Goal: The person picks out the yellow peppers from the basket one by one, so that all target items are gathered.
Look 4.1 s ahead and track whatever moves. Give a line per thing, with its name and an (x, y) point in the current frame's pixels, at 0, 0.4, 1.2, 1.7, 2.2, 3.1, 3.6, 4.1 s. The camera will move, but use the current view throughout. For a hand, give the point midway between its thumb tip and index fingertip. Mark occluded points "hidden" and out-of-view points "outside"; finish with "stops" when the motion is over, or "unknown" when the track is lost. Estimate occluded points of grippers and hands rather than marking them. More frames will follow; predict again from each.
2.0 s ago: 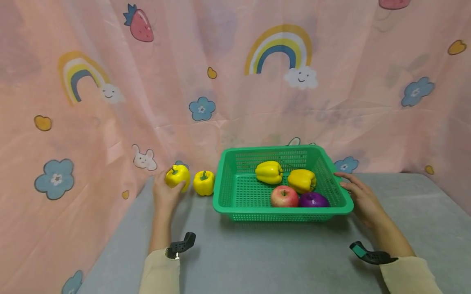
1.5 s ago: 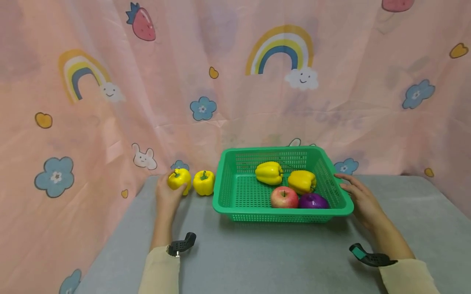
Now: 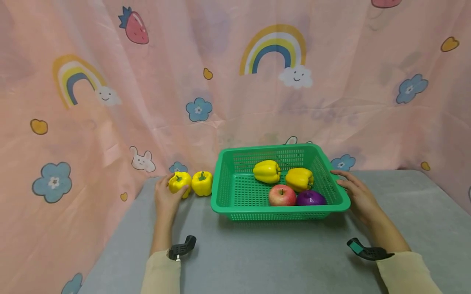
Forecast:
left hand: (188, 179) (186, 173) (216, 162) (254, 171) (270, 169) (283, 160) (285, 162) (287, 164)

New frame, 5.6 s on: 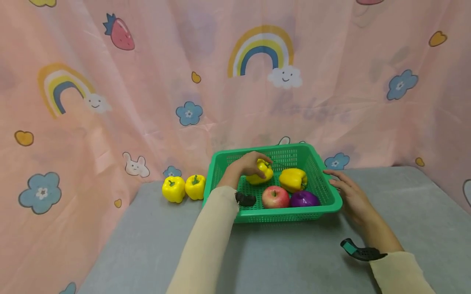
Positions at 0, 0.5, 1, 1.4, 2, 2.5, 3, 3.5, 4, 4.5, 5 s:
yellow bell pepper: (260, 172) (257, 167) (248, 162) (239, 158) (220, 163) (201, 174) (196, 182) (192, 183) (189, 187) (190, 191) (191, 197)
left hand: (275, 170) (271, 163) (260, 154) (250, 150) (230, 158) (208, 170) (203, 177) (200, 179) (196, 183) (196, 186) (199, 191)

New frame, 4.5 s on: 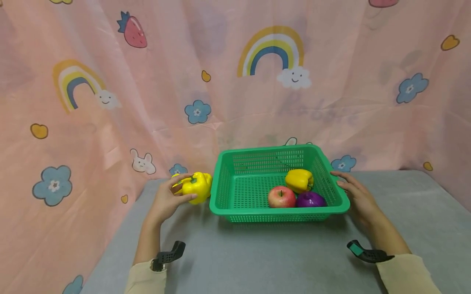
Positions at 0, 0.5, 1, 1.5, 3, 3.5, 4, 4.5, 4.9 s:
yellow bell pepper: (197, 189) (198, 194) (198, 196) (198, 198) (199, 201) (198, 201) stops
left hand: (203, 184) (205, 189) (206, 190) (205, 192) (208, 196) (205, 196) (201, 194) (205, 186) (213, 180)

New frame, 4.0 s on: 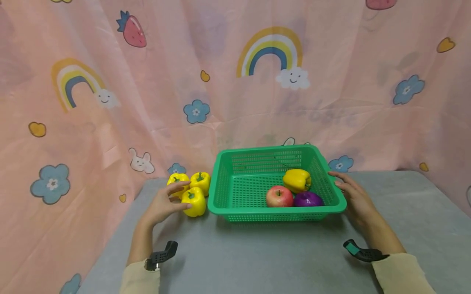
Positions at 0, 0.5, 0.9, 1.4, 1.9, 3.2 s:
left hand: (199, 193) (203, 186) (212, 179) (232, 172) (266, 168) (308, 173)

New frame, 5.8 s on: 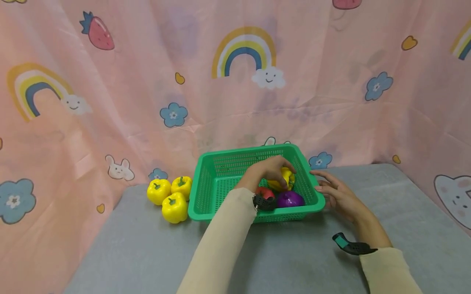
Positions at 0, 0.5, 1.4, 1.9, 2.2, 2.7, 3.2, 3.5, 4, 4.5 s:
yellow bell pepper: (281, 179) (275, 174) (259, 170) (224, 182) (192, 188) (156, 194) (149, 199) (149, 203) (148, 206) (148, 210)
left hand: (298, 179) (291, 173) (269, 169) (232, 182) (199, 189) (163, 191) (157, 193) (156, 196) (154, 199) (155, 203)

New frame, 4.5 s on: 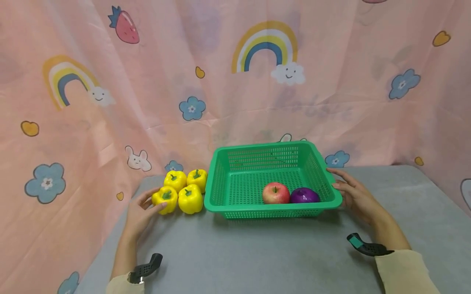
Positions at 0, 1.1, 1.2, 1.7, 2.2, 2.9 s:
left hand: (171, 194) (171, 196) (172, 196) (173, 195) (173, 195) (170, 183)

